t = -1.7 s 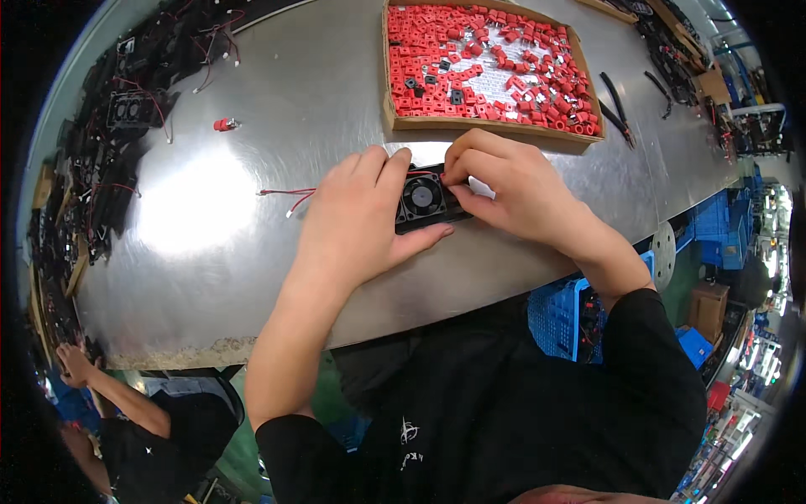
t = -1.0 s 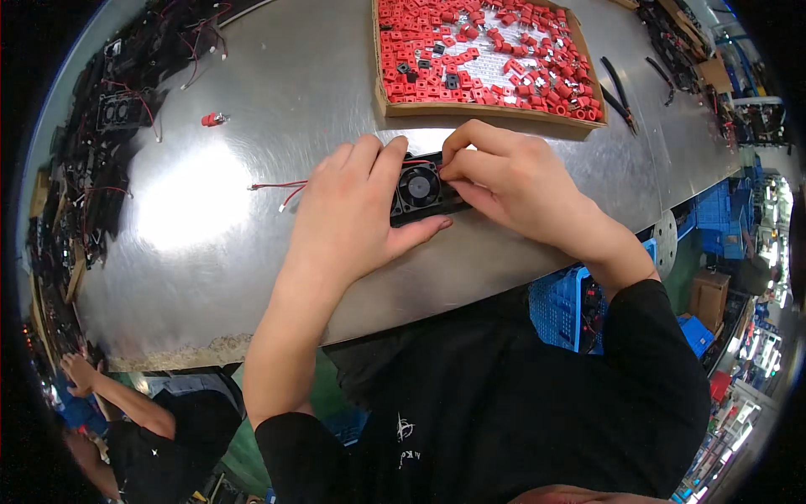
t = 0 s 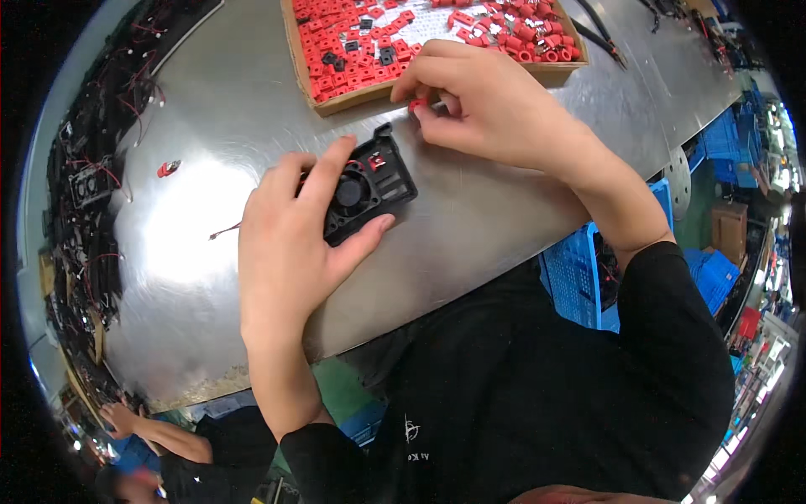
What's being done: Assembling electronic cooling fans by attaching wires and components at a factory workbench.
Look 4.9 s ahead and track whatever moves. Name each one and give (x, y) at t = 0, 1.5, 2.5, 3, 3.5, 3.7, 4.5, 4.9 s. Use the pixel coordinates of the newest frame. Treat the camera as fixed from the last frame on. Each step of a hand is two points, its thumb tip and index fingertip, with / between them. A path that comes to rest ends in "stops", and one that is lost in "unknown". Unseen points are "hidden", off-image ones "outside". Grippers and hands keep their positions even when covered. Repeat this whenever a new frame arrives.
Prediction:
black cooling fan assembly with wires: (349, 194) (350, 201) (354, 203) (365, 197) (366, 197) (367, 193) (358, 178) (357, 178)
black-handled cutting pliers: (600, 34) (600, 34) (600, 34) (600, 34) (600, 34) (600, 34) (593, 25) outside
small red square plastic clip: (416, 105) (369, 126) (395, 124) (383, 165) (387, 164) (392, 160) (381, 153) (377, 152)
left hand: (377, 222)/(345, 143) (376, 229)/(357, 150) (378, 234)/(358, 151) (384, 225)/(361, 144) (383, 223)/(362, 147) (386, 219)/(363, 142) (385, 204)/(349, 141) (389, 205)/(352, 145)
right hand: (423, 109)/(404, 95) (397, 116)/(352, 89) (418, 129)/(406, 118) (415, 176)/(398, 167) (423, 168)/(400, 158) (432, 170)/(410, 162) (582, 29)/outside outside

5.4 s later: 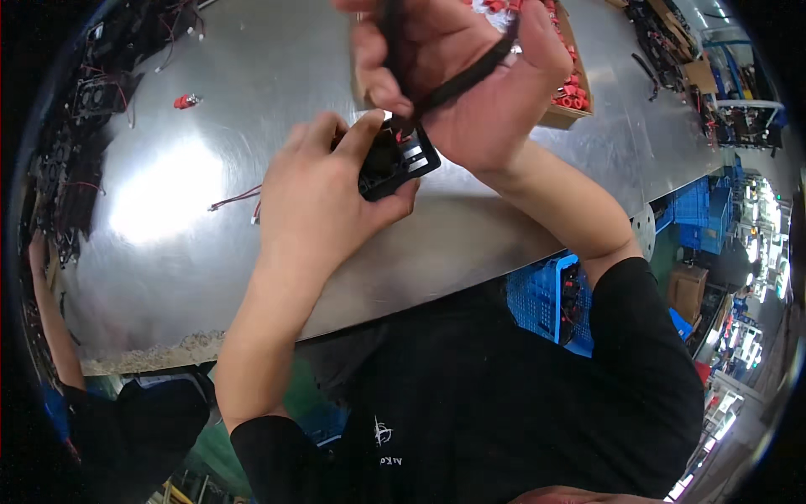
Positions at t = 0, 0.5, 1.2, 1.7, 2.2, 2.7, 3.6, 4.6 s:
black cooling fan assembly with wires: (380, 161) (381, 165) (383, 172) (376, 166) (383, 168) (408, 166) (408, 168) (403, 162)
black-handled cutting pliers: (422, 82) (408, 97) (493, 76) (480, 69) (457, 96) (506, 101) (518, 176) (489, 122)
small red square plastic clip: (401, 134) (401, 137) (417, 153) (415, 157) (425, 150) (436, 143) hidden (426, 140)
left hand: (395, 182)/(376, 119) (396, 184)/(377, 122) (400, 203)/(369, 140) (372, 196)/(381, 126) (394, 195)/(383, 127) (413, 197)/(387, 129) (414, 191)/(384, 133) (408, 194)/(375, 134)
right hand: outside/(331, 9) (541, 9)/(353, 20) (593, 39)/(443, 117) (575, 13)/(436, 127) (629, 70)/(389, 114) (645, 108)/(484, 17) (566, 301)/(464, 145) (617, 136)/(424, 71)

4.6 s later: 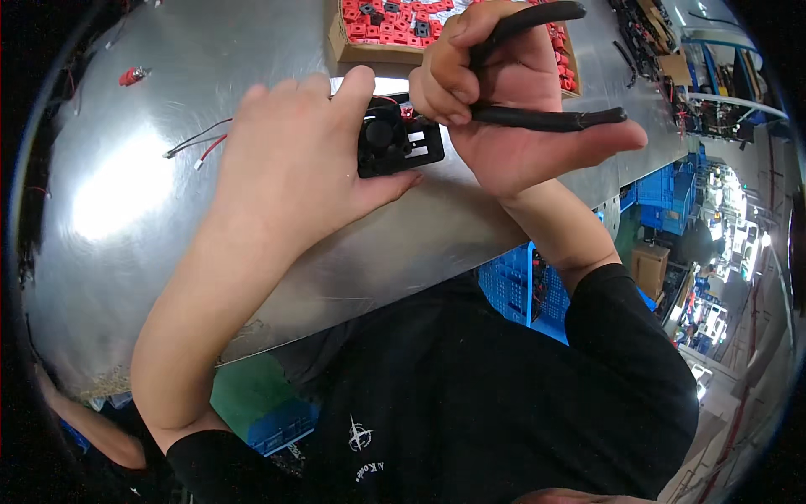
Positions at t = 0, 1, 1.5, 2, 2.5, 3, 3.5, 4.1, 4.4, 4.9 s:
black cooling fan assembly with wires: (380, 135) (379, 136) (381, 124) (391, 130) (407, 123) (383, 112) (380, 112) (374, 112) (379, 116) (374, 123)
black-handled cutting pliers: (504, 91) (464, 58) (491, 32) (503, 91) outside (506, 52) (484, 57) (487, 74) (521, 72) (514, 65)
small red square plastic clip: (408, 111) hidden hidden (410, 102) (406, 97) (403, 91) (402, 93) (401, 96) stops
left hand: (385, 173)/(349, 102) (368, 172)/(372, 93) (388, 160)/(363, 93) (387, 160)/(366, 100) (393, 144)/(362, 93) (390, 147)/(349, 90) (388, 147)/(348, 90) (390, 144)/(338, 91) (386, 153)/(345, 95) (380, 155)/(349, 99)
right hand: (675, 128)/(422, 28) outside/(432, 135) (640, 46)/(456, 6) (646, 178)/(467, 38) (617, 17)/(393, 6) (660, 102)/outside (632, 101)/outside (627, 154)/(459, 21) (647, 151)/(521, 8) (643, 146)/(467, 3)

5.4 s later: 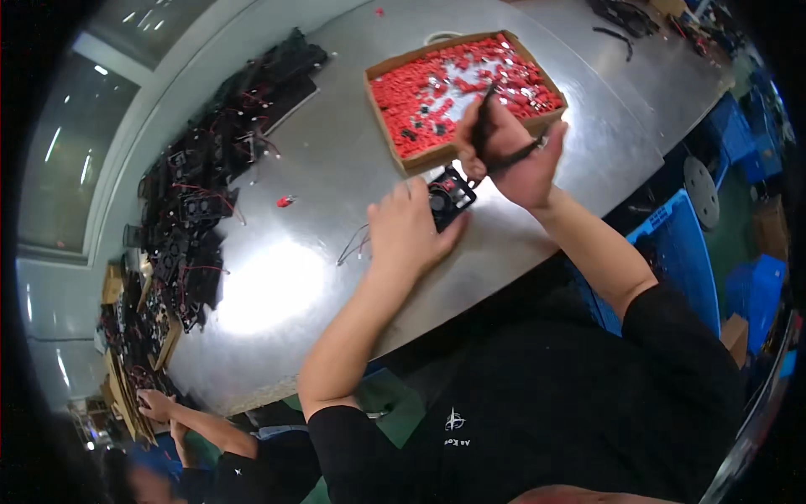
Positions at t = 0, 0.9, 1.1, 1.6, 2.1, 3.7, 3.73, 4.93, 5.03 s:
black cooling fan assembly with wires: (442, 202) (442, 200) (441, 197) (482, 234) (667, 253) hidden hidden hidden hidden
black cooling fan assembly with wires: hidden hidden hidden hidden hidden (154, 219) (146, 222) (376, 154) (380, 154)
black-handled cutting pliers: (494, 145) (459, 154) (451, 148) (509, 202) hidden (595, 146) stops
red terminal socket with metal tab: hidden hidden hidden hidden hidden hidden hidden (431, 149) (412, 173)
left hand: (457, 218)/(419, 194) (462, 213)/(420, 191) (458, 211)/(416, 193) (477, 259)/(473, 193) (475, 237)/(470, 191) (169, 219)/(158, 234) (159, 214)/(150, 229) (361, 168)/(360, 149) (369, 165)/(361, 153)
right hand: (579, 123)/(461, 122) (516, 138)/(429, 152) (513, 138)/(431, 142) (504, 223)/(499, 197) (692, 236)/(687, 239) (578, 173)/(566, 136) (578, 170)/(567, 133) (434, 142)/(430, 135) (426, 171)/(421, 159)

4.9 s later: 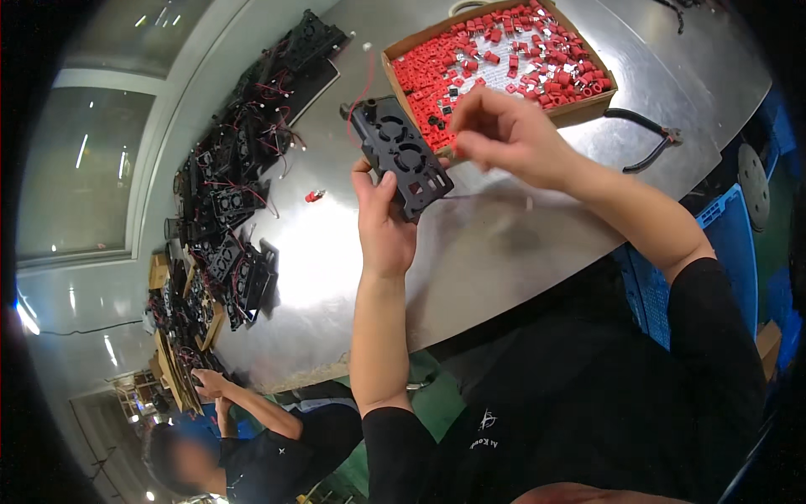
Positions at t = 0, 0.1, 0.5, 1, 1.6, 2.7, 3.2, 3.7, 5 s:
black cooling fan assembly with wires: (399, 154) (404, 153) (422, 156) (436, 162) (435, 163) (446, 164) (480, 169) (511, 206) (517, 201)
red terminal socket with metal tab: (458, 150) (437, 180) (439, 185) (436, 203) (430, 201) hidden hidden hidden (489, 219)
left hand: (382, 173)/(382, 149) (391, 170)/(384, 151) (396, 169)/(398, 152) (393, 168)/(415, 153) (382, 164)/(423, 159) (442, 204)/(427, 152) (471, 220)/(471, 172) (496, 237)/(494, 189) (480, 265)/(484, 249)
right hand: (461, 142)/(456, 133) (453, 177)/(448, 163) (456, 190)/(443, 174) (460, 210)/(446, 205) (456, 212)/(444, 202) (472, 223)/(473, 201) (495, 192)/(462, 143) (522, 231)/(503, 167) (522, 232)/(509, 170)

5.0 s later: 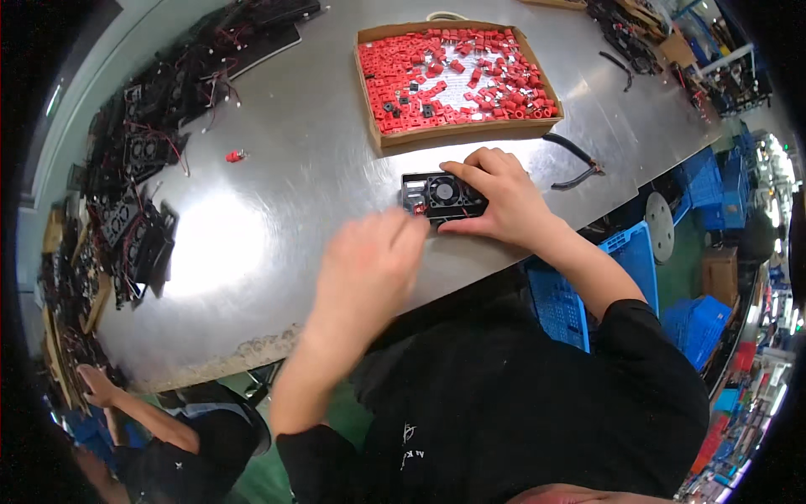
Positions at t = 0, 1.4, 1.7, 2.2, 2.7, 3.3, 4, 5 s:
black cooling fan assembly with wires: (451, 194) (408, 201) (397, 203) (378, 193) (374, 203) (380, 208) (385, 198) (387, 191)
red terminal socket with metal tab: (419, 208) (399, 166) (394, 168) (388, 170) (395, 187) (401, 189) (403, 182) (403, 177)
small red square plastic clip: hidden hidden hidden hidden hidden hidden (422, 111) (462, 180)
left hand: (412, 248)/(419, 231) (434, 211)/(404, 182) (418, 219)/(377, 187) (393, 212)/(375, 156) (388, 230)/(385, 168) (395, 232)/(390, 170) (400, 220)/(385, 165) (404, 213)/(386, 158)
right hand: (450, 225)/(450, 164) (427, 279)/(431, 205) (428, 312)/(416, 263) (458, 200)/(443, 155) (438, 122)/(407, 121) (445, 124)/(411, 111) (430, 107)/(421, 98) (467, 179)/(465, 168)

